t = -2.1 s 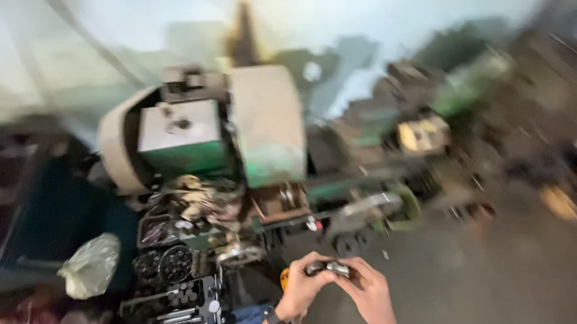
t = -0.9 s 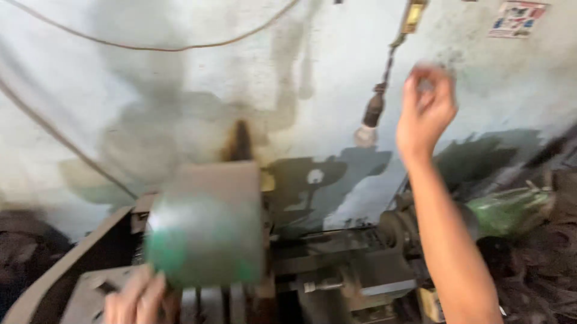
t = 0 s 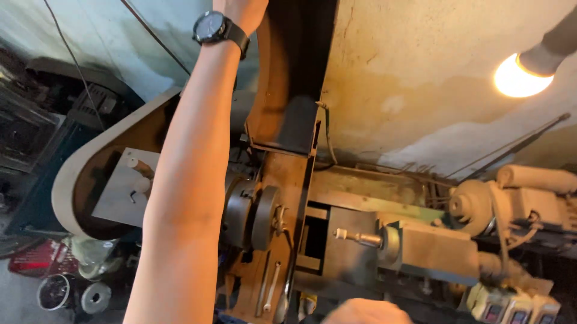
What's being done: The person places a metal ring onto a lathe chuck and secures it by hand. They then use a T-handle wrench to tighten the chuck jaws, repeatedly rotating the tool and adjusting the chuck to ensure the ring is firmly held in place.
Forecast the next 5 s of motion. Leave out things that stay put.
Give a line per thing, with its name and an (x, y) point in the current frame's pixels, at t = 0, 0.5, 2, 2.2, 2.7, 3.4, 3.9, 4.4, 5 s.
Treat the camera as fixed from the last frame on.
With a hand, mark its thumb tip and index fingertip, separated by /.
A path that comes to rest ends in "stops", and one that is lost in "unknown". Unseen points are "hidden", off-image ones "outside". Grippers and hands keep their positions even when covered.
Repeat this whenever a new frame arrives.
metal connecting rod with ring end: hidden (286, 302) outside outside outside (328, 304) (303, 289) (286, 292) (273, 221)
hinged green chuck guard: (290, 72) (282, 120) stops
left hand: (256, 18)/(257, 16) (291, 282)/(302, 279) outside outside outside (312, 323)/(313, 300) (297, 312)/(292, 290) (290, 313)/(286, 288) (258, 222)/(261, 211)
right hand: (360, 305)/(355, 295) outside/(295, 318) outside/(352, 312) outside/(351, 311) outside (328, 319)/(335, 285) (312, 282)/(307, 276) (294, 277)/(284, 276) (299, 264)/(292, 268)

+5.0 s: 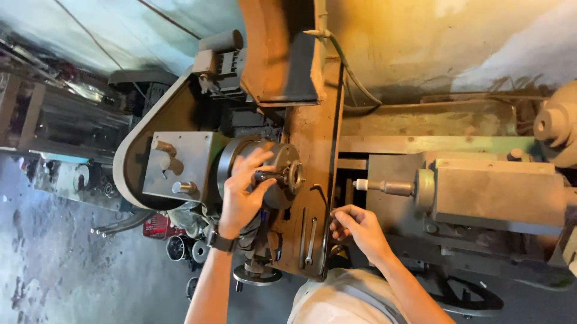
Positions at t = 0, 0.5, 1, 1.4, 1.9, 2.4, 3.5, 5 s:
metal connecting rod with ring end: (287, 175) (304, 169) (307, 167) (308, 168) (309, 168) (309, 169) (317, 176) hidden
left hand: (271, 178)/(270, 166) (282, 179)/(283, 169) (280, 179)/(281, 168) (282, 181)/(283, 170) (279, 185)/(279, 172) (278, 183)/(278, 170) (305, 161)/(304, 155) (306, 181)/(304, 170)
right hand: (339, 214)/(333, 217) (300, 197)/(309, 172) (285, 201)/(298, 160) (283, 202)/(295, 161) (284, 201)/(296, 161) (284, 201)/(296, 161) (291, 196)/(301, 161) (294, 188)/(300, 160)

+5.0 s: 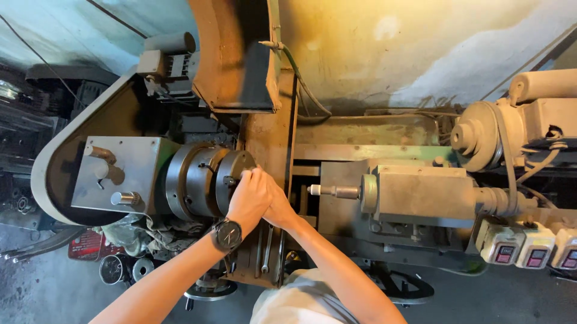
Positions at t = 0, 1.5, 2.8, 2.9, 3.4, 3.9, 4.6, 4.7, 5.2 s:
round lathe chuck with faceplate: (209, 182) (209, 182) (209, 182) (225, 179) (252, 175) (255, 174) (256, 171) (254, 171) (238, 182)
small silver wrench: (268, 249) (268, 249) (268, 249) (271, 253) (275, 251) (263, 211) (269, 216) (268, 213) (270, 206)
left hand: (261, 193)/(258, 181) (256, 199)/(257, 177) (253, 196)/(255, 176) (216, 182)/(209, 167) (224, 149)/(211, 134) (223, 148)/(210, 141) (223, 147)/(212, 142) (221, 150)/(209, 144) (200, 190)/(180, 172)
right hand: (248, 201)/(254, 172) (259, 203)/(264, 171) (272, 223)/(275, 213) (275, 230)/(278, 218) (276, 255)/(279, 249) (280, 213)/(283, 192) (278, 213)/(283, 196) (280, 212)/(284, 195) (281, 212)/(284, 191)

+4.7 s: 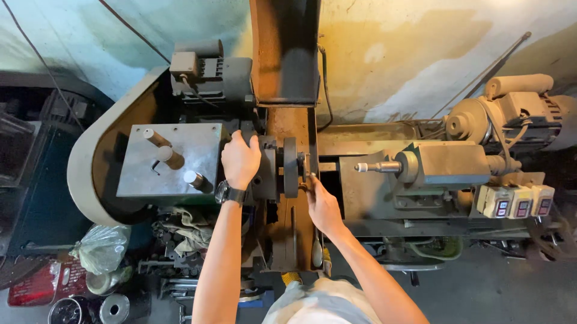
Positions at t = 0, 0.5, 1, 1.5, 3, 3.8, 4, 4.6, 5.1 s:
round lathe chuck with faceplate: (267, 167) (265, 171) (263, 171) (261, 171) (265, 167) (230, 171) (230, 176) (242, 172) (216, 183)
small silver wrench: (312, 187) (310, 183) (305, 190) (314, 191) (307, 211) stops
dark metal bar: (294, 233) (294, 233) (294, 233) (294, 233) (293, 228) (324, 223) (340, 205) (356, 208) (369, 204)
left hand: (255, 139)/(238, 135) (253, 167)/(234, 150) (249, 149)/(233, 141) (249, 186)/(231, 171) (252, 168)/(235, 152) (234, 133)/(216, 136) (235, 167)/(219, 161) (232, 136)/(221, 122) (227, 135)/(214, 131)
right hand: (308, 194)/(313, 178) (309, 196)/(311, 176) (299, 204)/(303, 186) (309, 201)/(312, 184) (295, 249)/(303, 235) (300, 230)/(303, 223) (310, 219)/(312, 218) (316, 229)/(318, 224) (317, 224)/(325, 224)

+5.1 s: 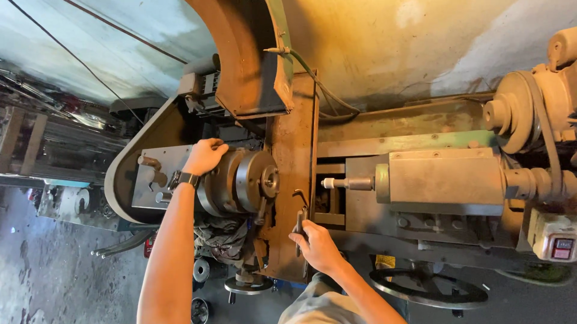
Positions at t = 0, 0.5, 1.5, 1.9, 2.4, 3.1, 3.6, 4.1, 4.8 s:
round lathe chuck with faceplate: (236, 182) (241, 177) (243, 178) (243, 175) (246, 175) (246, 176) (246, 176) (243, 177) (229, 183)
small silver wrench: (305, 216) (305, 216) (305, 216) (309, 209) (300, 228) (293, 203) (291, 211) (300, 213) (285, 206)
dark metal bar: (299, 232) (291, 247) (290, 240) (296, 240) stops
left hand: (225, 145)/(220, 140) (218, 183)/(207, 177) (229, 141)/(224, 141) (234, 143)/(226, 142) (238, 142)/(227, 141) (238, 144)/(227, 142) (239, 144)/(227, 142) (232, 147)/(224, 145) (220, 162)/(213, 155)
right hand: (291, 236)/(302, 236) (284, 253)/(291, 251) (293, 248)/(287, 245) (310, 216)/(310, 207) (297, 232)/(308, 225) (304, 195)/(306, 187) (299, 193)/(301, 188) (311, 195)/(312, 192) (297, 191)/(297, 186)

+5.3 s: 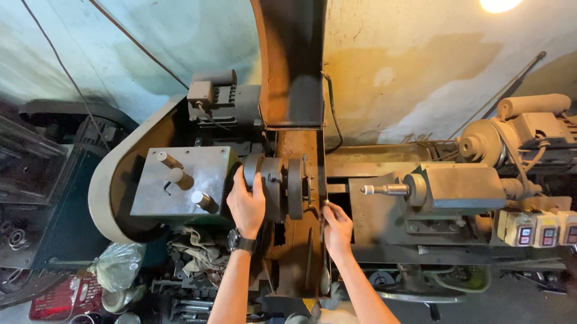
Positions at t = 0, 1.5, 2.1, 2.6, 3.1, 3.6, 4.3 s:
small silver wrench: (324, 221) (325, 237) (302, 244) stops
left hand: (258, 175)/(245, 166) (262, 176)/(246, 164) (197, 314)/(181, 313) outside outside outside outside
right hand: (325, 209)/(324, 203) (326, 221)/(326, 216) (302, 292)/(302, 293) (273, 297)/(273, 293) (279, 298)/(277, 294) (278, 297)/(276, 293) (285, 291)/(283, 287)

